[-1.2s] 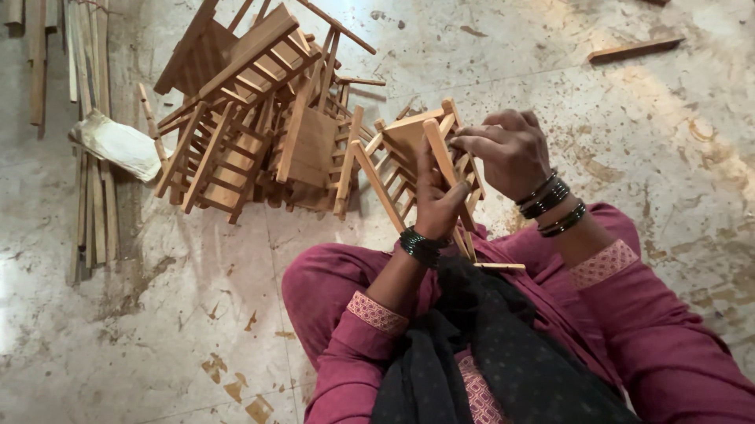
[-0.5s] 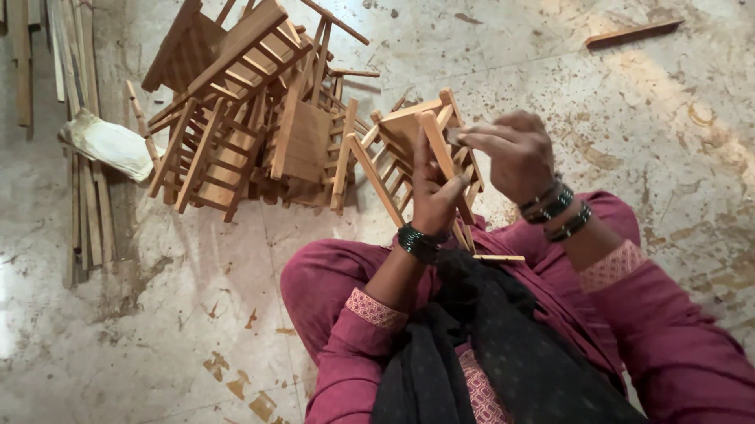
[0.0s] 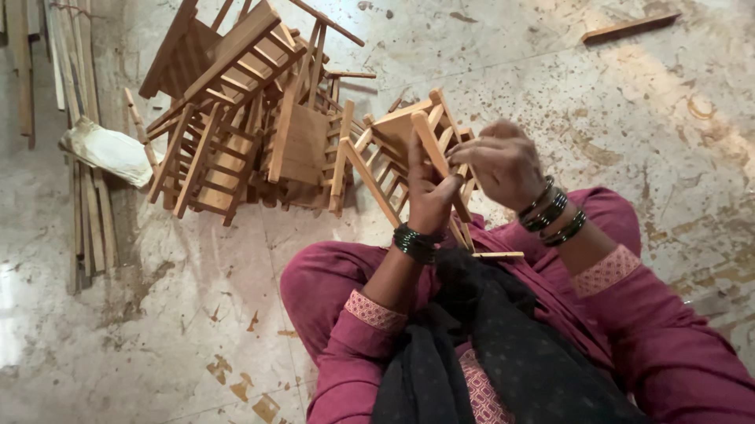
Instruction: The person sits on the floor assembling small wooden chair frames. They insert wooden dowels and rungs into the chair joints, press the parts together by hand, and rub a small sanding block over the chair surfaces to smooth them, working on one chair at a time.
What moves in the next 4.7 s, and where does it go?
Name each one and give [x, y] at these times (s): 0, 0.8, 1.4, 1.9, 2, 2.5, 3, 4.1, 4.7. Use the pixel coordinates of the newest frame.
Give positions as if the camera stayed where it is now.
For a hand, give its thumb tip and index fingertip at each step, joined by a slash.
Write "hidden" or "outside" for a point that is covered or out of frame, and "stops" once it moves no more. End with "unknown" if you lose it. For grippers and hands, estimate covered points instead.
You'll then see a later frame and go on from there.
small wooden chair frame with rungs: [409, 157] [409, 162] [405, 163] [411, 162] [411, 161] [407, 151] [403, 138] [418, 138] [491, 108]
small dark sanding piece: [455, 161] [458, 175] [462, 196] [496, 106] [503, 85] outside [417, 215] [473, 185] [575, 129]
left hand: [458, 175]/[419, 121] [452, 184]/[415, 128] [448, 183]/[411, 128] [456, 184]/[419, 129] [456, 186]/[419, 130] [447, 169]/[414, 117] [417, 151]/[413, 111] [496, 220]/[464, 130] [387, 209]/[312, 126]
right hand: [467, 151]/[456, 158] [471, 177]/[459, 177] [488, 187]/[468, 195] [505, 148]/[486, 149] [492, 128]/[472, 126] outside [437, 207]/[420, 210] [469, 180]/[469, 181] [562, 111]/[566, 110]

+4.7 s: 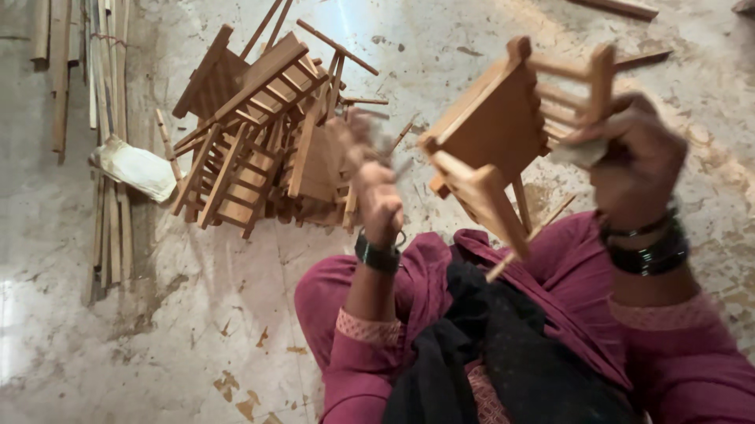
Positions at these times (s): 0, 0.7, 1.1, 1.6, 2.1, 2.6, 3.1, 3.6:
small wooden chair frame with rungs: [501, 132] [470, 156] [486, 159] [464, 166] [430, 151] [436, 149] [441, 149] [432, 157]
small dark sanding piece: [580, 151] [527, 123] [546, 111] [498, 106] [472, 168] [470, 168] [466, 184] [477, 188]
left hand: [404, 223]/[336, 145] [439, 189]/[472, 176] [409, 201]/[446, 150] [436, 178]/[430, 143] [448, 173]/[382, 145] [453, 173]/[388, 143] [462, 183]/[390, 144] [468, 198]/[382, 149]
right hand: [568, 135]/[571, 133] [523, 126]/[514, 120] [524, 117]/[521, 114] [496, 106]/[488, 98] [494, 174]/[489, 171] [484, 177]/[477, 165] [479, 182]/[476, 178] [480, 195]/[478, 187]

